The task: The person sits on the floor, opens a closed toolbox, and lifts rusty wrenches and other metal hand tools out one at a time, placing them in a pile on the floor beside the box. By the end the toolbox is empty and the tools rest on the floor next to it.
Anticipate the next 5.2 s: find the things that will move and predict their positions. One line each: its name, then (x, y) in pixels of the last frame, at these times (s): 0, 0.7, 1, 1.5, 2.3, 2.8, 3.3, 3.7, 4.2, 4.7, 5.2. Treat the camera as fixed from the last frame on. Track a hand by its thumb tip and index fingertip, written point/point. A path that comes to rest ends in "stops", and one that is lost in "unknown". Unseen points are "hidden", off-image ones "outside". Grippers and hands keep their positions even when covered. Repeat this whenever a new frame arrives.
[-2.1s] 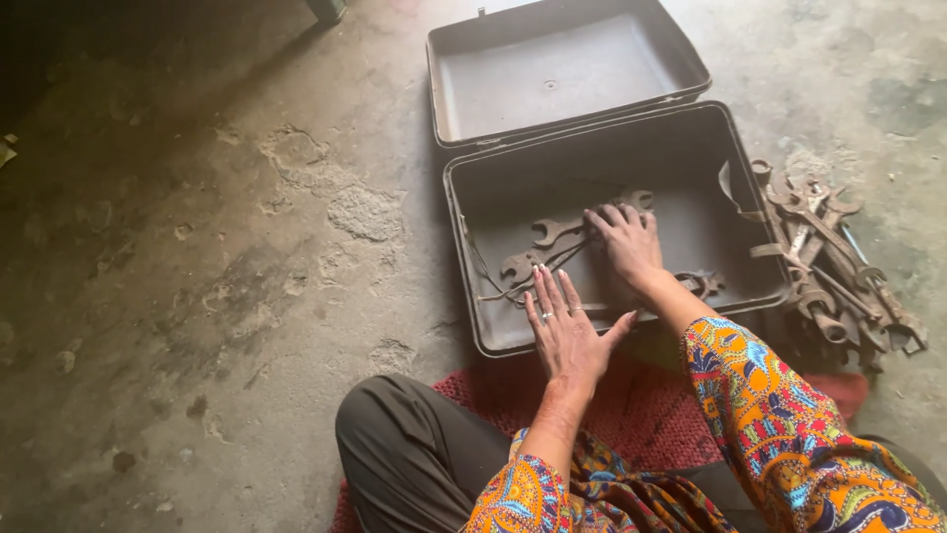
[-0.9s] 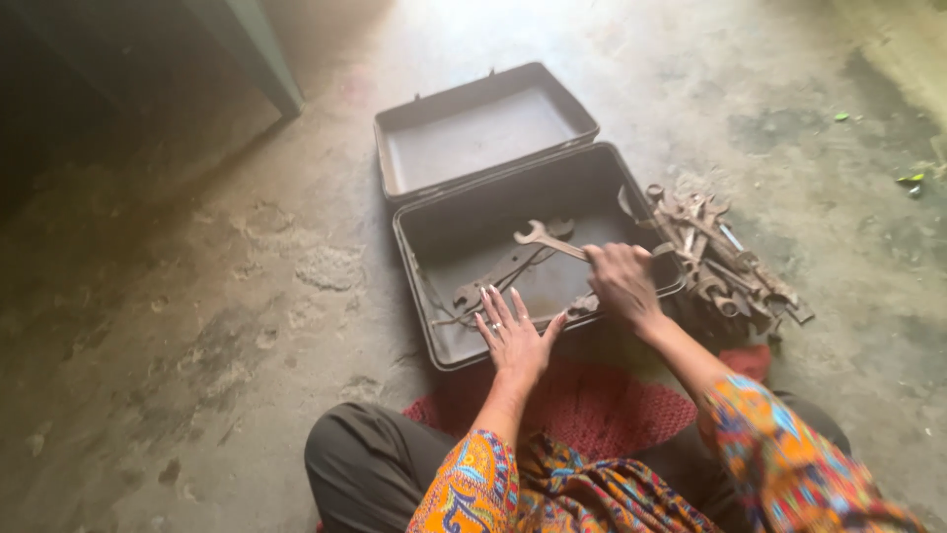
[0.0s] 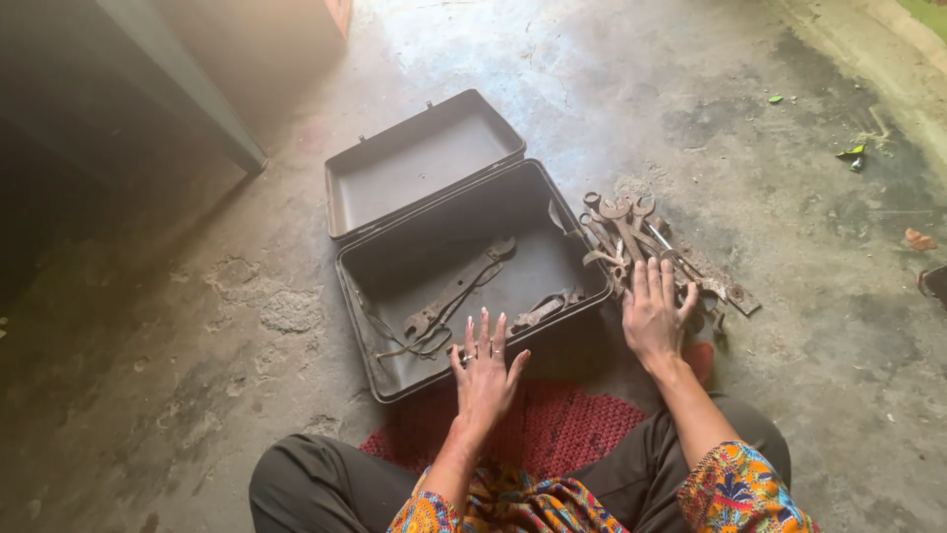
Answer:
large flat rusty wrench: (462, 284) (462, 284) (462, 284) (462, 284) (480, 304) (592, 240) (684, 261) (674, 270) stops
rusty metal spatula: (479, 275) (479, 275) (479, 275) (479, 275) (479, 275) (479, 275) (479, 275) (479, 275) (484, 286) (489, 283) (530, 253)
left hand: (525, 356)/(500, 317) (507, 371)/(490, 332) (421, 356)/(375, 329) (444, 351)/(399, 322) (456, 374)/(414, 334) (461, 380)/(421, 334) (500, 359)/(467, 327) (500, 353)/(468, 329) (506, 355)/(458, 322) stops
right hand: (629, 293)/(642, 263) (600, 316)/(592, 284) (511, 323)/(484, 302) (471, 321)/(448, 284) (485, 311)/(474, 302) (606, 225)/(627, 223) (703, 265)/(696, 268) (608, 246)/(609, 243) (487, 319)/(468, 300) (487, 319)/(473, 309) (541, 235)/(541, 230)

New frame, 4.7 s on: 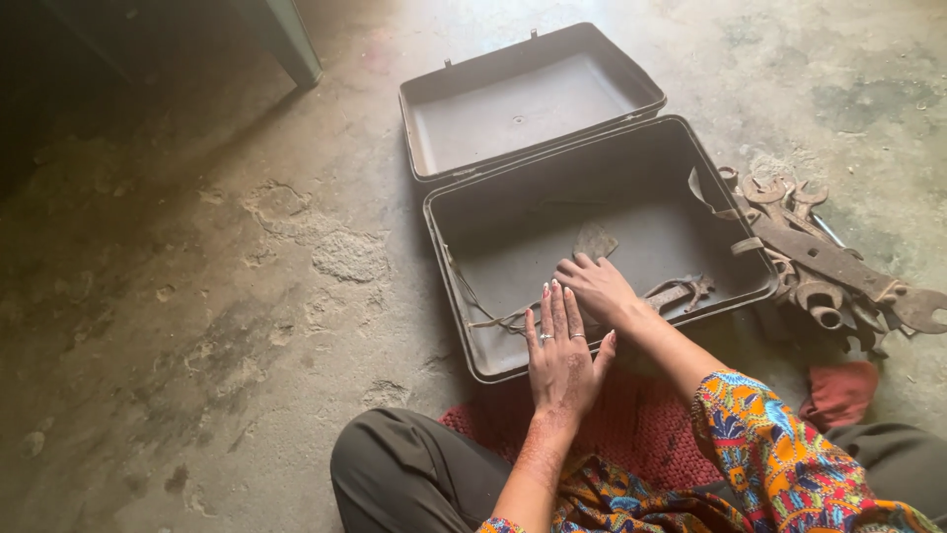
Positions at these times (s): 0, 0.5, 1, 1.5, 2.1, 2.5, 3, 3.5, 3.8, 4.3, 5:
rusty metal spatula: (589, 252) (681, 227) (839, 225) (806, 231) stops
thin bent metal rod: hidden hidden (665, 291) (665, 291) (665, 291) (676, 284) (683, 242) (828, 204) (827, 220) (819, 223) (819, 223)
short flat rusty wrench: (676, 296) (676, 296) (676, 296) (676, 296) (676, 296) (676, 296) (676, 296) (676, 296) (676, 296) (676, 296) (642, 306)
right hand: (575, 291)/(561, 277) (692, 206)/(688, 199) (883, 246)/(893, 251) (813, 255)/(788, 259) (677, 257)/(677, 242) (683, 290)/(675, 281) (690, 246)/(701, 239) (857, 228)/(870, 231) (841, 253)/(858, 259) (711, 252)/(714, 242) (647, 328)/(639, 294)

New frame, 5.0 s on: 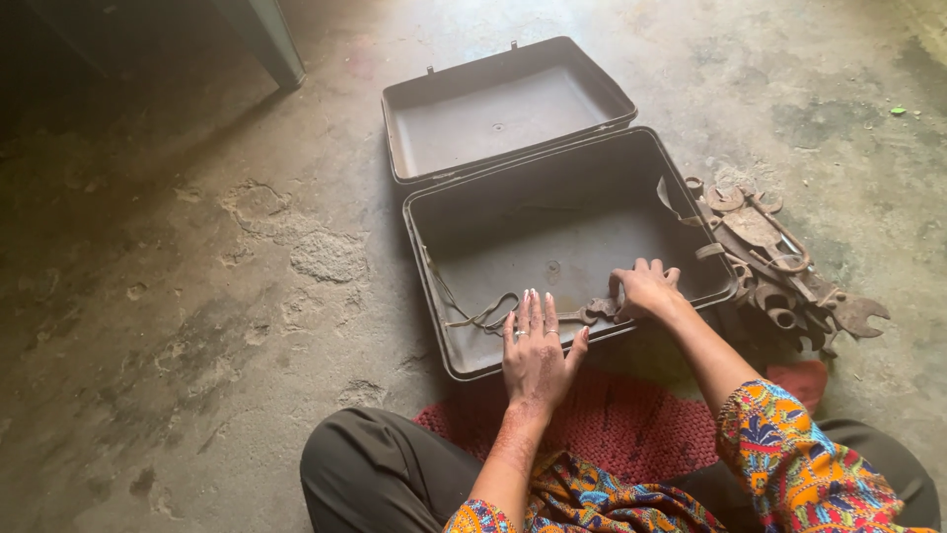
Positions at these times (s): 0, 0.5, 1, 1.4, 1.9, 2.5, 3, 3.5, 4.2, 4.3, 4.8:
short flat rusty wrench: (616, 305) (628, 282) (747, 225) (770, 237) (795, 250) stops
slim rusty wrench: (562, 318) (562, 318) (562, 318) (562, 318) (562, 318) (564, 319) (564, 307) (631, 237) (760, 232) (770, 230) (770, 230)
right hand: (621, 327)/(613, 294) (615, 280)/(624, 271) (740, 205)/(755, 217) (775, 211)/(783, 208) (740, 235)/(744, 230) (580, 324)/(580, 309) (575, 310)/(577, 300) (634, 249)/(639, 246) (745, 243)/(766, 240) (727, 238)/(743, 231) (589, 263)/(585, 236)

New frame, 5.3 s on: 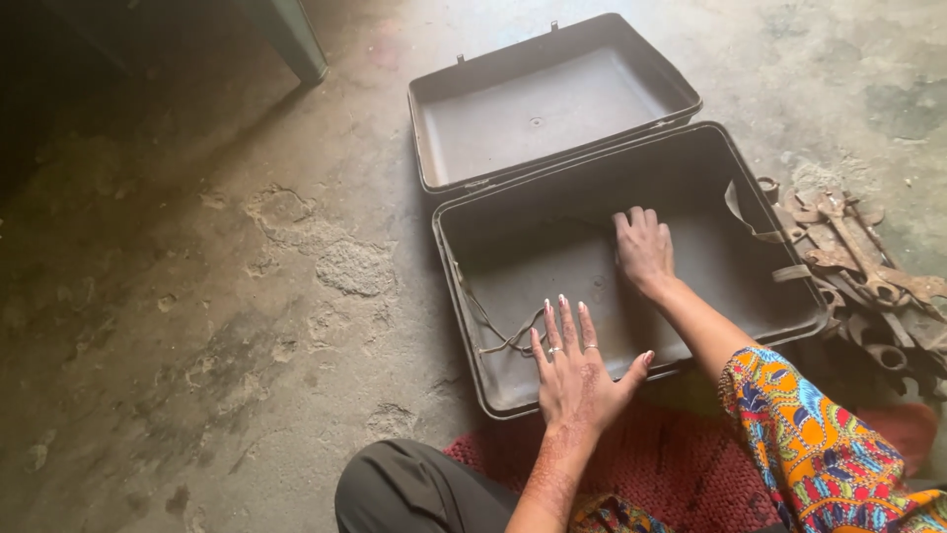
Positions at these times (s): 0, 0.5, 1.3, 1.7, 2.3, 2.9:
dark plastic toolbox: (602, 215) (602, 215) (602, 215) (605, 231) (529, 198) (501, 199)
thin hooked metal wire: (621, 222) (634, 240) hidden hidden (805, 264) (805, 264)
left hand: (647, 357)/(574, 303) (648, 358)/(575, 305) (654, 392)/(583, 315) (654, 388)/(587, 317) (603, 329)/(531, 286) (586, 317)/(532, 277)
right hand: (625, 246)/(619, 222) (654, 257)/(653, 247) (772, 326)/(803, 294) (722, 365)/(737, 328) (657, 297)/(665, 267) (646, 302)/(653, 250)

